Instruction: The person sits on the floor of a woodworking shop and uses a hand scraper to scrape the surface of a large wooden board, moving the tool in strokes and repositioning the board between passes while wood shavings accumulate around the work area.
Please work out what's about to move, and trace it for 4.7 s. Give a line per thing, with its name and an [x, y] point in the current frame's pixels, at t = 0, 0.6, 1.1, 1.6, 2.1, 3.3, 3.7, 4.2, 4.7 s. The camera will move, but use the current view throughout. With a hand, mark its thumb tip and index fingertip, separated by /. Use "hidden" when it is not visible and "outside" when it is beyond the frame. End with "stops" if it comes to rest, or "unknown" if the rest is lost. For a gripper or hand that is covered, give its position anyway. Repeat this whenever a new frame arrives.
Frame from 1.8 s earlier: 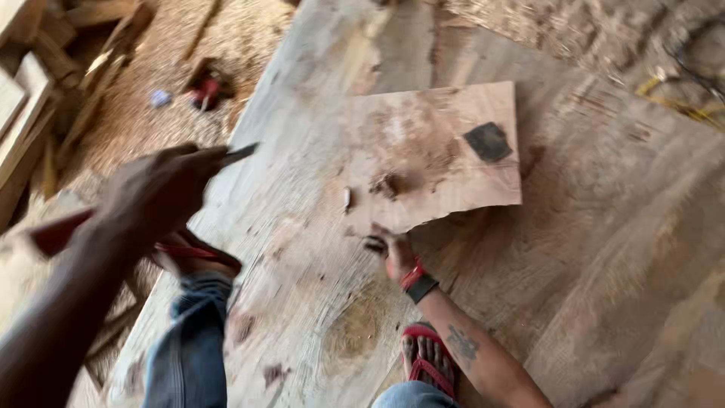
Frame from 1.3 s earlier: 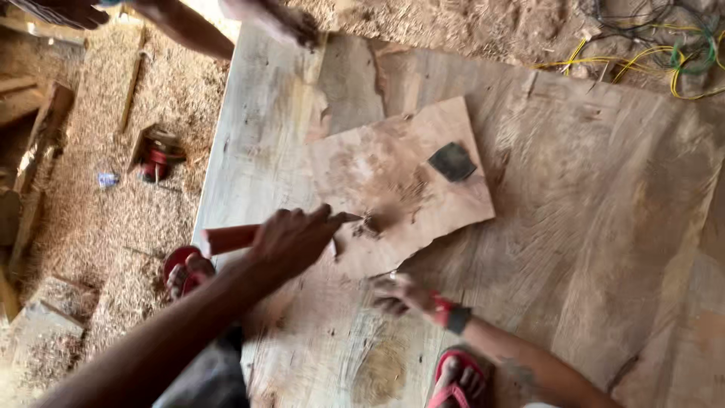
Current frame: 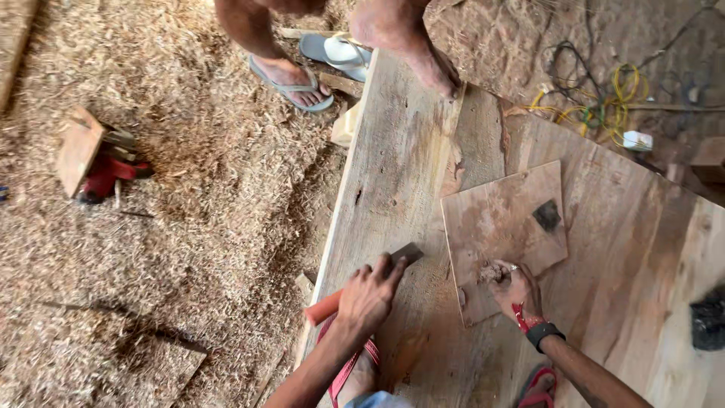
lump of brown wood putty: [494, 273] [433, 220] [378, 241] hidden hidden hidden hidden hidden hidden
left hand: [383, 288]/[401, 258] [404, 246]/[393, 217] [369, 238]/[367, 225] [324, 192]/[328, 186] [310, 191]/[323, 192] [312, 202]/[313, 188] [309, 186]/[316, 184] [305, 180]/[311, 170] [305, 184]/[315, 190]
right hand: [495, 280]/[500, 261] [433, 225]/[427, 209] [380, 239]/[371, 225] [375, 197]/[383, 168] [379, 195]/[383, 172] [363, 198]/[372, 175] stops

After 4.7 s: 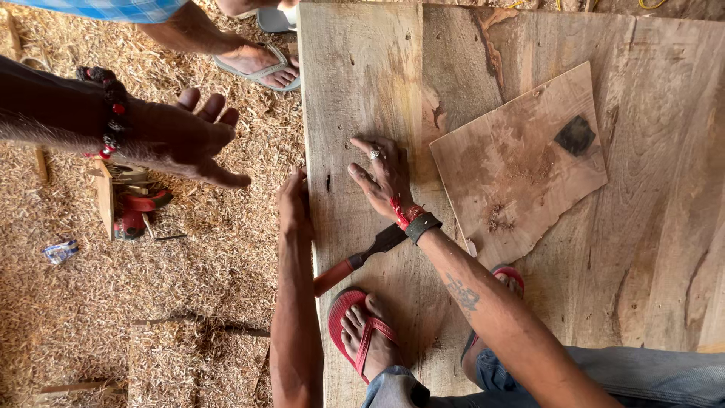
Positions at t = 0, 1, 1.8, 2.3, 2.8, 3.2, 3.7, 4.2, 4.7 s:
lump of brown wood putty: hidden hidden [300, 191] [298, 186] [298, 170] [298, 176] [293, 180] [299, 170] hidden
left hand: [294, 170]/[310, 171] [289, 190]/[308, 188] [287, 179]/[308, 176] [290, 188]/[302, 180] [288, 176]/[294, 162] [292, 179]/[292, 164] [294, 178]/[286, 167] [292, 172]/[295, 158] [287, 179]/[289, 162]
right hand: [349, 168]/[354, 140] [349, 170]/[352, 142] [348, 170]/[353, 143] [347, 172]/[353, 144] [346, 172]/[351, 145] [345, 173]/[351, 146] [351, 174]/[352, 153] stops

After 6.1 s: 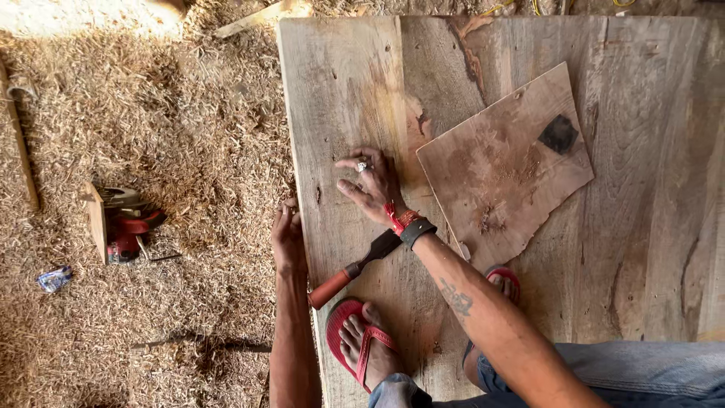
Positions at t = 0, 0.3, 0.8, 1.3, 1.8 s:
left hand: [288, 207]/[298, 199] [287, 222]/[302, 213] [267, 201]/[285, 194] [275, 170]/[285, 175] [272, 163]/[280, 169]

